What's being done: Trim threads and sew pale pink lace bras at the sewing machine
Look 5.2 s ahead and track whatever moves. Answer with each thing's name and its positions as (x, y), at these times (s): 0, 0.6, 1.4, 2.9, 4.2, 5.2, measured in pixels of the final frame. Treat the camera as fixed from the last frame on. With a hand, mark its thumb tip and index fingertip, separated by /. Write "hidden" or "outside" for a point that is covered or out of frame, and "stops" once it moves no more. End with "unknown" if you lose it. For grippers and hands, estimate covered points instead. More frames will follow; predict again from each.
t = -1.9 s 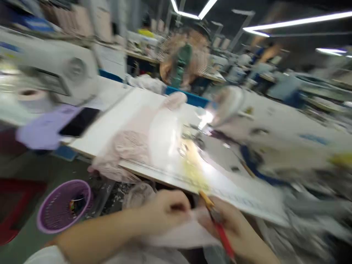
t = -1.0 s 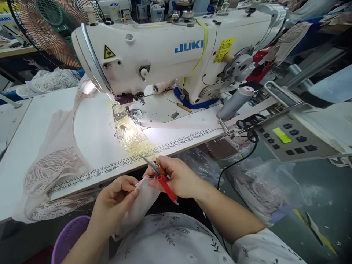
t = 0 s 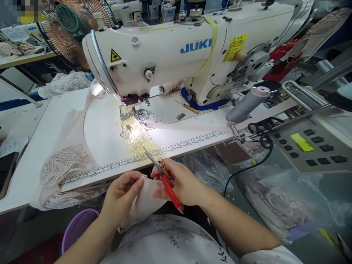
red and orange handled scissors: (163, 176) (177, 192) (174, 179) (197, 177) (184, 204) (178, 205)
pale pink lace bra: (147, 199) (148, 199) (149, 200) (157, 195) (146, 223) (134, 215)
left hand: (143, 180)/(144, 181) (147, 181)/(145, 179) (143, 183)/(142, 177) (132, 203)/(136, 207) (122, 204)/(122, 206) (100, 197)/(103, 195)
right hand: (150, 197)/(159, 176) (165, 208)/(184, 193) (157, 190)/(167, 177) (182, 179)/(184, 176) (173, 207)/(172, 210) (163, 209)/(168, 211)

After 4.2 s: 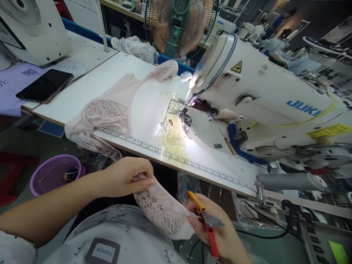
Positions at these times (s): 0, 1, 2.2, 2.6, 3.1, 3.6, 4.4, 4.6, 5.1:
red and orange handled scissors: (206, 220) (203, 218) (188, 190) (185, 184) (185, 197) (174, 194) (174, 191) (178, 185) (160, 198)
pale pink lace bra: (162, 210) (161, 198) (161, 198) (152, 199) (148, 194) (143, 196) (141, 196) (144, 193) (136, 184)
left hand: (151, 180)/(148, 182) (142, 162)/(137, 160) (156, 182)/(163, 182) (164, 181)/(159, 187) (157, 174)/(146, 177) (156, 177)/(148, 178) (158, 175)/(146, 173) (157, 174)/(145, 175) (149, 164)/(139, 170)
right hand: (190, 215)/(189, 216) (188, 212)/(189, 216) (163, 190)/(170, 188) (161, 183)/(166, 182) (178, 212)/(182, 204) (164, 205)/(180, 203) (163, 196)/(180, 204) (169, 190)/(183, 200) (153, 198)/(154, 193)

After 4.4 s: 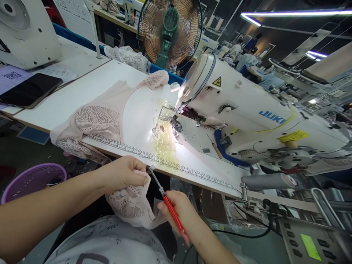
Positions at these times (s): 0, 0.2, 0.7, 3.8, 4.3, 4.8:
red and orange handled scissors: (166, 198) (170, 192) (152, 206) (124, 187) (113, 203) (134, 173)
pale pink lace bra: (132, 205) (134, 201) (127, 191) hidden hidden (159, 190)
pale pink lace bra: (91, 125) (91, 125) (91, 125) (80, 184) (97, 232) (90, 205)
left hand: (149, 182)/(137, 181) (148, 182)/(136, 182) (141, 172)/(131, 178) (48, 171)/(54, 167) (97, 209)/(104, 214) (86, 190)/(86, 195)
right hand: (155, 204)/(172, 211) (160, 197)/(175, 207) (144, 207)/(146, 201) (127, 193)/(129, 190) (133, 206)/(124, 205) (146, 181)/(145, 179)

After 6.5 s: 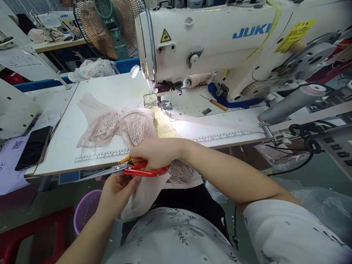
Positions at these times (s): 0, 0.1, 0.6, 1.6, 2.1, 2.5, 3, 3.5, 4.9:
red and orange handled scissors: (128, 168) (129, 168) (172, 191) (170, 173) (182, 175) (191, 177) (202, 179) (168, 197) (196, 193)
pale pink lace bra: (143, 194) (144, 194) (138, 193) (144, 205) (159, 201) (169, 191) (166, 200) (162, 213) (157, 215)
left hand: (143, 175)/(141, 173) (146, 179)/(142, 174) (135, 176)/(135, 179) (145, 187)/(145, 182) (141, 195)/(148, 195) (141, 197)/(144, 199) (152, 198)/(155, 202) (153, 203)/(155, 205) (128, 200)/(136, 195)
right hand: (145, 167)/(146, 163) (145, 170)/(146, 165) (173, 210)/(183, 197) (154, 196)/(159, 184) unknown

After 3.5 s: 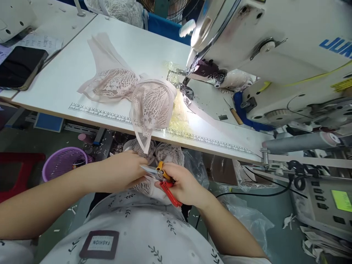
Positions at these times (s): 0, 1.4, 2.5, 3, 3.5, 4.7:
red and orange handled scissors: (163, 178) (193, 183) (179, 175) (175, 159) (179, 150) (179, 174)
pale pink lace bra: (151, 189) (150, 190) (150, 185) (154, 186) (149, 187) (138, 187)
left hand: (145, 178)/(145, 181) (130, 167)/(140, 165) (150, 166)/(150, 173) (152, 163)/(146, 170) (160, 164)/(145, 171) (157, 163)/(151, 166)
right hand: (160, 182)/(175, 182) (177, 185)/(179, 186) (158, 175)/(163, 174) (158, 163)/(164, 158) (156, 160)/(167, 155) (168, 184)/(187, 177)

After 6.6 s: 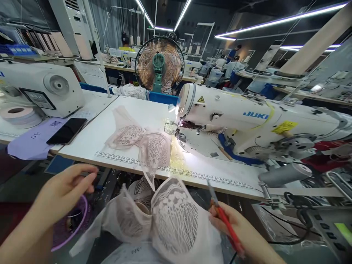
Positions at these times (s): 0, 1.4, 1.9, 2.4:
red and orange handled scissors: (219, 210) (166, 202) (161, 185) (153, 202)
pale pink lace bra: (157, 219) (206, 220) (206, 220) hidden
pale pink lace bra: (141, 141) (124, 164) (117, 192) (126, 223)
right hand: (208, 215)/(215, 218) (142, 211)/(158, 192) (158, 186)/(155, 185) (157, 210)/(162, 208)

